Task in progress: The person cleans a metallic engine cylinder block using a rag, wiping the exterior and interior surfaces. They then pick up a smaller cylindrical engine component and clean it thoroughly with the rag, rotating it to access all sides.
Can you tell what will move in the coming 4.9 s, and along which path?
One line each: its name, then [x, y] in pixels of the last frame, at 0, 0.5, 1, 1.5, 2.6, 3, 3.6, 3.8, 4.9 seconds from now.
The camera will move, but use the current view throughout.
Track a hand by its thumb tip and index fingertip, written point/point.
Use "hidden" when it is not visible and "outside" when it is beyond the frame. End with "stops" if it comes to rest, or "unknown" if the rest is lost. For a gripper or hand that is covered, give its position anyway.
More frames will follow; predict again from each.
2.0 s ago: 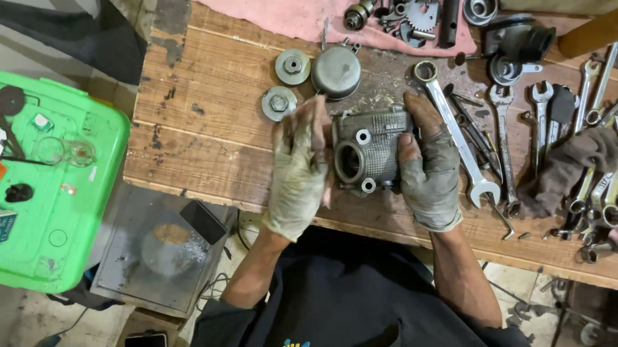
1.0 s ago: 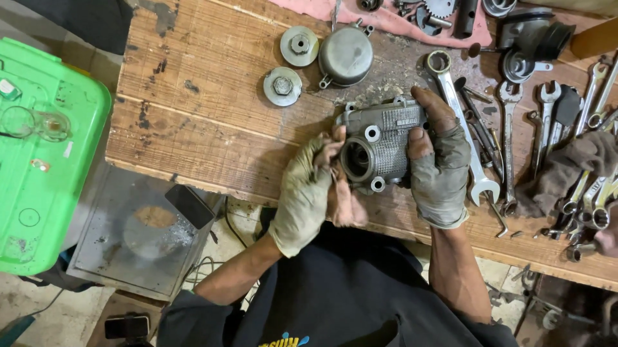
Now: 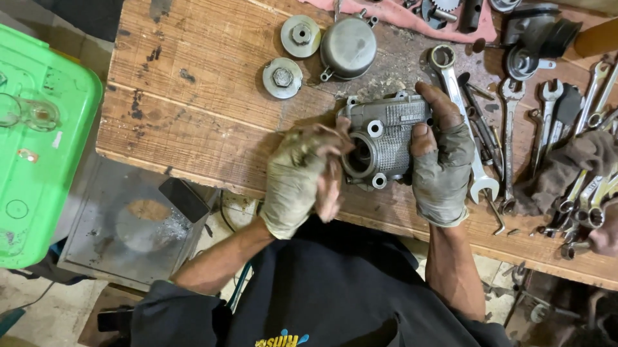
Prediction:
grey metal engine cylinder head: [382, 140] [382, 140] [381, 140] [386, 135] [409, 133] [416, 141] [397, 155] [412, 163] [405, 152]
small dirty pink rag: [330, 173] [349, 214] [353, 197] [357, 198] [416, 170] [442, 176] [486, 184] [474, 184] [448, 147]
left hand: [347, 166]/[351, 135] [347, 200]/[342, 182] [352, 201]/[345, 176] [364, 191]/[363, 189] [363, 219]/[358, 174] [404, 196]/[386, 124] [371, 170]/[415, 109] [386, 173]/[424, 105] [388, 191]/[421, 97]
right hand: [422, 125]/[422, 89] [423, 125]/[423, 90] [424, 124]/[425, 90] [434, 126]/[435, 90] [402, 202]/[414, 200] [437, 176]/[453, 161] [503, 168]/[530, 143] [496, 164]/[507, 139] [449, 155]/[441, 150]

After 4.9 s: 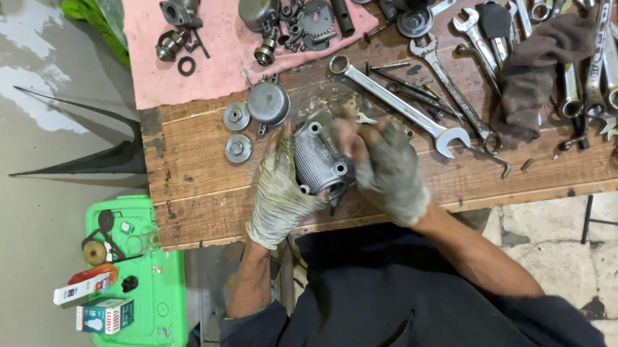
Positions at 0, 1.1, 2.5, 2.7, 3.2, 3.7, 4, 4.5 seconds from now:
grey metal engine cylinder head: [320, 158] [327, 154] [329, 151] [326, 153] [326, 158] [321, 173] [319, 172] [315, 176]
small dirty pink rag: [350, 137] [351, 111] [370, 154] [374, 172] [362, 135] [354, 171] [357, 146] hidden
left hand: [329, 193]/[289, 121] [341, 193]/[303, 124] [343, 185]/[307, 122] [342, 184]/[297, 128] [324, 176]/[307, 128] [302, 153]/[298, 143] stops
right hand: [351, 142]/[349, 141] [349, 134]/[333, 138] [374, 153]/[373, 142] [376, 180]/[371, 174] [362, 142]/[366, 152] [359, 198]/[346, 173] [356, 165]/[348, 145] [350, 180]/[351, 180]

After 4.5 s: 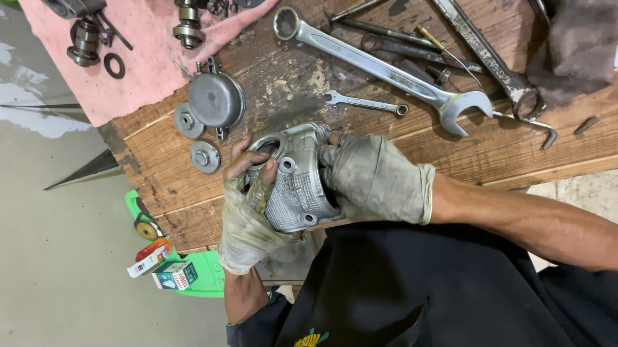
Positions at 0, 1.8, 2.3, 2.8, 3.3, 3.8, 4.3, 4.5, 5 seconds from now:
round domed metal cover: [215, 99] [215, 99] [215, 99] [215, 99] [215, 99] [231, 94] [226, 100] [243, 98] [204, 122]
left hand: [272, 163]/[260, 156] [282, 194]/[261, 174] [314, 200]/[277, 171] [320, 212]/[290, 178] [254, 118]/[183, 76] [263, 109]/[195, 63] [265, 120]/[184, 68] [271, 119]/[213, 67] [222, 156]/[178, 111]
right hand: [337, 179]/[338, 178] [432, 193]/[438, 174] unknown

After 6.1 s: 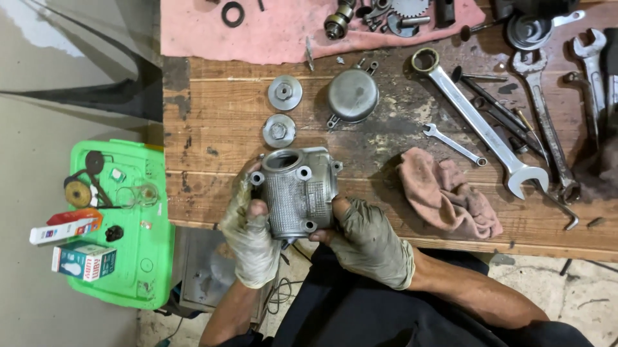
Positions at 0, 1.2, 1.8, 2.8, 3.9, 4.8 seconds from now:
grey metal engine cylinder head: [295, 193] [321, 194] [321, 194] [321, 194] [404, 176] [422, 157]
small dirty pink rag: [444, 195] [444, 143] [434, 122] [504, 184] stops
round domed metal cover: [353, 94] [393, 112] [413, 141] [342, 77] stops
left hand: [261, 203]/[261, 166] [398, 143]/[406, 94] [415, 173]/[434, 113] [346, 154]/[332, 69] [394, 171]/[370, 105] [400, 152]/[387, 104]
right hand: [314, 229]/[343, 228] [446, 150]/[458, 130] [449, 143]/[443, 118] [432, 219]/[465, 188] [396, 228]/[407, 220] [425, 209]/[429, 194]

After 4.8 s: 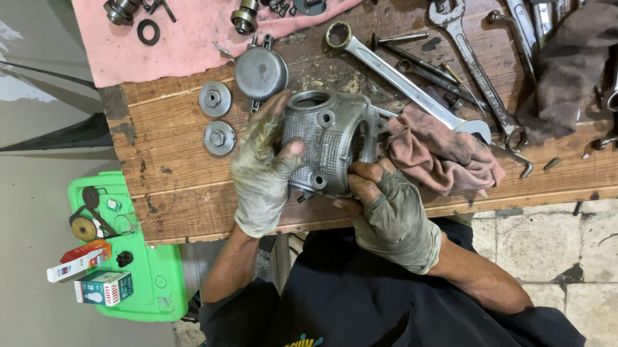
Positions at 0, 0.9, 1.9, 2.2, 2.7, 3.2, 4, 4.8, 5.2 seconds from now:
grey metal engine cylinder head: [326, 143] [299, 133] [302, 122] [302, 120] [303, 127] [301, 137] stops
left hand: [303, 142]/[279, 97] [284, 139]/[255, 95] [280, 141]/[258, 105] [278, 140]/[256, 106] [275, 147]/[258, 113] [238, 164]/[226, 116] [263, 191]/[255, 138] [263, 21]/[226, 11] [257, 20]/[232, 9]
right hand: [338, 194]/[341, 178] [391, 168]/[390, 123] [384, 151]/[378, 135] [373, 146]/[377, 132] [382, 155]/[379, 138] [380, 159]/[375, 140] [371, 153]/[368, 143] [372, 158]/[370, 141] [375, 160]/[371, 143]

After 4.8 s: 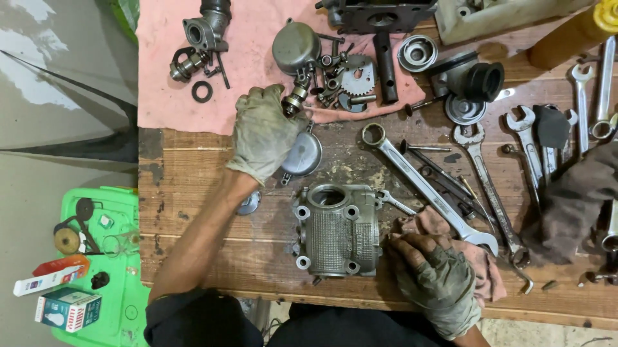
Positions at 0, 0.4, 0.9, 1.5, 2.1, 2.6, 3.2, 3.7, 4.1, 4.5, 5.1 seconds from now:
short steel camshaft: [190, 66] [190, 66] [190, 66] [190, 66] [190, 66] [190, 66] [190, 66] [190, 66] [191, 67] [190, 69] [219, 102]
left hand: [314, 113]/[282, 94] [307, 107]/[287, 94] [309, 107]/[293, 104] [304, 110]/[293, 101] [298, 112]/[287, 98] [301, 106]/[288, 87] [210, 85]/[190, 69] [188, 76]/[174, 55] [193, 73]/[178, 69] [195, 72]/[183, 82] [224, 115]/[222, 113]

